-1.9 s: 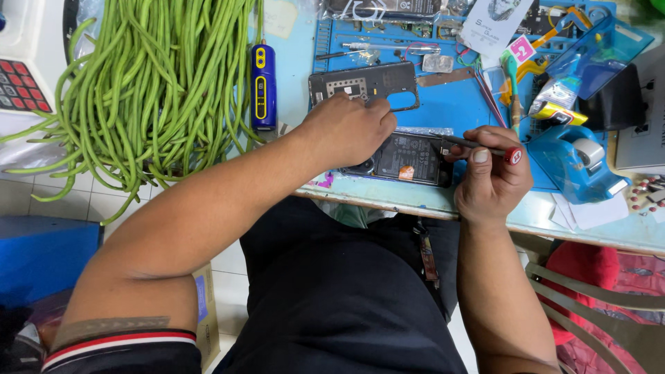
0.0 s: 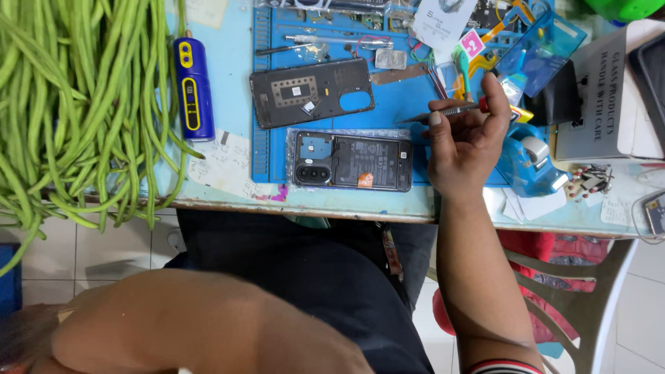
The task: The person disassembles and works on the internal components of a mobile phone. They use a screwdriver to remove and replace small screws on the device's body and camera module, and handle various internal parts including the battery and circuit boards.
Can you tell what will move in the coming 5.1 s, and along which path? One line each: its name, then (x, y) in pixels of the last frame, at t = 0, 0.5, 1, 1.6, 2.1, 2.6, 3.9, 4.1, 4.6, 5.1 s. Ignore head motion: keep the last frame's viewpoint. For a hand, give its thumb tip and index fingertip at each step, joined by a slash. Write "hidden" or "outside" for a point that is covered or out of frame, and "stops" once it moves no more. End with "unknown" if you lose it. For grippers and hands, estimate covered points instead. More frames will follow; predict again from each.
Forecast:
red-capped precision screwdriver: (453, 110) (460, 120) (448, 126) (453, 120) (444, 121) (406, 120) (410, 117) (418, 114) (427, 118) (460, 124)
opened black smartphone: (353, 161) (339, 152) (344, 150) (345, 148) (344, 148) (344, 147) (347, 140) (347, 140) (345, 141) (350, 148)
clear bubble wrap sheet: (349, 157) (349, 157) (349, 157) (349, 157) (349, 157) (349, 157) (349, 157) (349, 157) (349, 157) (342, 145)
right hand: (434, 116)/(486, 85) (447, 121)/(506, 92) (434, 129)/(487, 96) (439, 123)/(493, 93) (429, 124)/(475, 96) (412, 118)/(403, 101) (417, 110)/(413, 85) (415, 117)/(410, 89) (421, 120)/(416, 91) (474, 123)/(479, 122)

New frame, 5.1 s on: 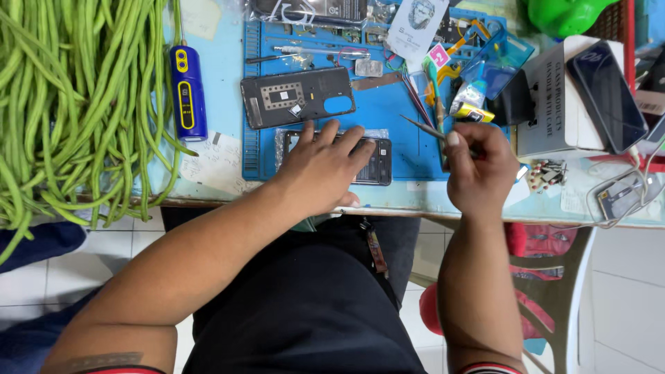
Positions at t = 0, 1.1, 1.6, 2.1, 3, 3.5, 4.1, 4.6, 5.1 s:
red-capped precision screwdriver: (439, 135) (454, 154) (372, 143) (364, 147) (410, 171) (414, 180) stops
opened black smartphone: (338, 159) (317, 140) (325, 183) (322, 184) (325, 173) (325, 166) stops
clear bubble wrap sheet: (332, 155) (337, 142) (318, 179) (315, 179) (320, 169) stops
left hand: (354, 200)/(371, 145) (325, 151)/(346, 118) (343, 207)/(357, 184) (340, 204)/(348, 187) (342, 195)/(349, 173) (352, 205)/(351, 170) (353, 202)/(353, 169) (353, 200)/(355, 168) (348, 195)/(368, 164)
right hand: (451, 134)/(455, 133) (453, 155)/(459, 152) (378, 153)/(379, 146) (367, 155)/(368, 149) (414, 174)/(417, 173) (424, 188)/(427, 188) (420, 190)/(423, 190) stops

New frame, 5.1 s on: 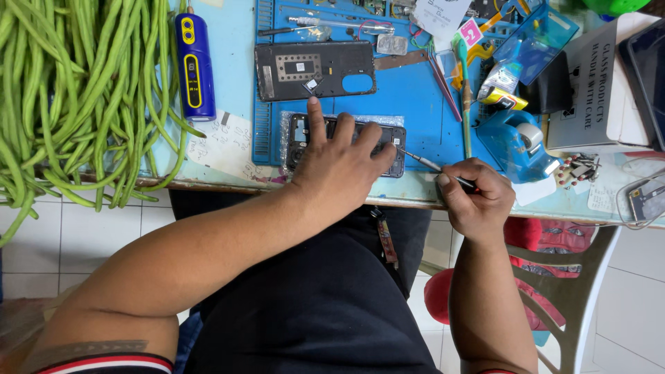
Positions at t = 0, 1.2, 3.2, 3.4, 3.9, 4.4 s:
red-capped precision screwdriver: (436, 167) (401, 146) hidden (404, 161) (426, 140) (421, 135)
opened black smartphone: (347, 145) (345, 145) (364, 199) (339, 181) (347, 161) (344, 158)
left hand: (367, 176)/(390, 144) (366, 185)/(377, 141) (369, 223)/(371, 185) (356, 211)/(354, 164) (322, 196)/(318, 162) (318, 193)/(313, 160)
right hand: (443, 174)/(448, 174) (422, 155)/(399, 146) (389, 158)/(410, 133) (391, 165)/(419, 137) (412, 142)/(445, 103) (410, 146)/(438, 102)

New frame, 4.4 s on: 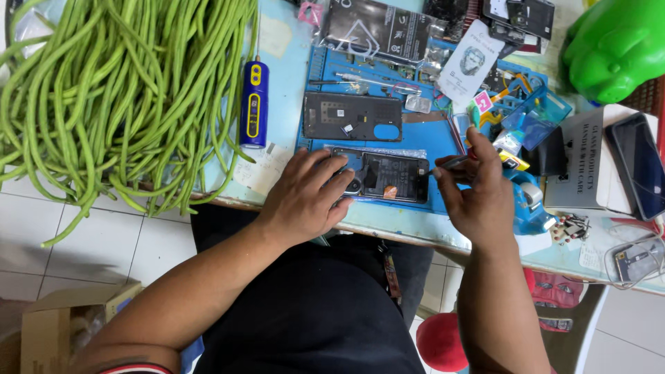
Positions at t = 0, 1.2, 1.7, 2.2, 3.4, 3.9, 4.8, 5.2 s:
red-capped precision screwdriver: (453, 163) (413, 131) (421, 140) (418, 138) (375, 148) (365, 147) (368, 144) (379, 134)
right hand: (440, 172)/(475, 135) (398, 139)/(433, 112) (404, 145)/(443, 117) (402, 142)/(439, 113) (376, 152)/(378, 136) (368, 139)/(368, 115) (375, 141)/(368, 114) (377, 138)/(376, 111)

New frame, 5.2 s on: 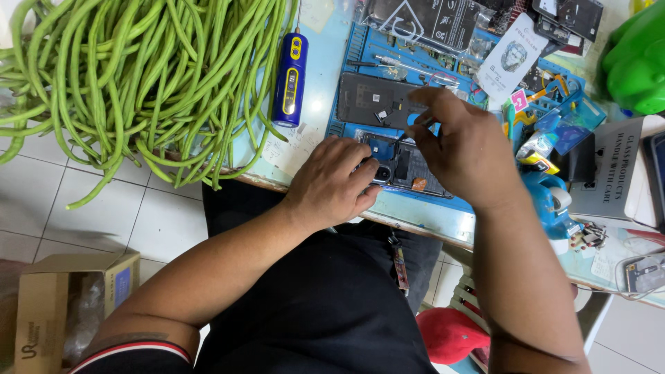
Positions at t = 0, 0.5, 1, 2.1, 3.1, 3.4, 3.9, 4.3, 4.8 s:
red-capped precision screwdriver: (421, 126) (448, 123) (445, 124) (444, 140) (411, 140) (409, 138) (407, 134) (414, 141) (414, 144)
opened black smartphone: (406, 165) (403, 167) (402, 167) (396, 152) (390, 154) stops
left hand: (377, 192)/(373, 166) (377, 195)/(376, 169) (378, 195)/(374, 169) (369, 182)/(364, 156) (366, 182)/(363, 155) (365, 180)/(361, 154) (364, 180)/(360, 152) (337, 179)/(335, 142) (345, 183)/(344, 146)
right hand: (418, 130)/(423, 101) (426, 129)/(482, 102) (423, 131)/(473, 103) (420, 146)/(475, 117) (400, 148)/(395, 115) (400, 141)/(393, 112) (393, 141)/(395, 103) (402, 143)/(422, 121) (397, 149)/(451, 115)

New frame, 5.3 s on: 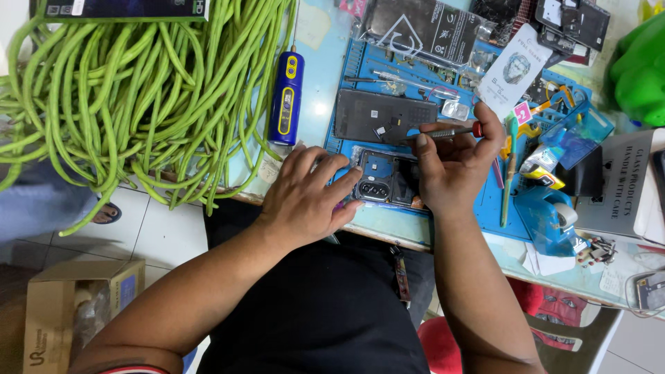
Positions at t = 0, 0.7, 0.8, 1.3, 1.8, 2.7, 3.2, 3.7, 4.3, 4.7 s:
red-capped precision screwdriver: (444, 133) (444, 133) (446, 137) (456, 180) (447, 190) (414, 207) hidden hidden hidden (456, 161)
opened black smartphone: (401, 180) (400, 180) (401, 181) (408, 182) (408, 186) (392, 183) hidden hidden (363, 173) (424, 159)
left hand: (358, 207)/(357, 171) (358, 207)/(358, 170) (359, 207)/(357, 171) (362, 209)/(364, 174) (362, 209)/(364, 174) (351, 210)/(356, 178) (368, 190)/(370, 169) (339, 163)/(344, 139) (330, 199)/(329, 163) (371, 180)/(378, 143)
right hand: (422, 138)/(476, 112) (420, 141)/(472, 112) (424, 145)/(477, 116) (433, 187)/(488, 158) (425, 198)/(476, 165) (422, 219)/(423, 202) (300, 185)/(284, 172) (289, 184)/(274, 169) (380, 193)/(376, 169) (431, 160)/(490, 125)

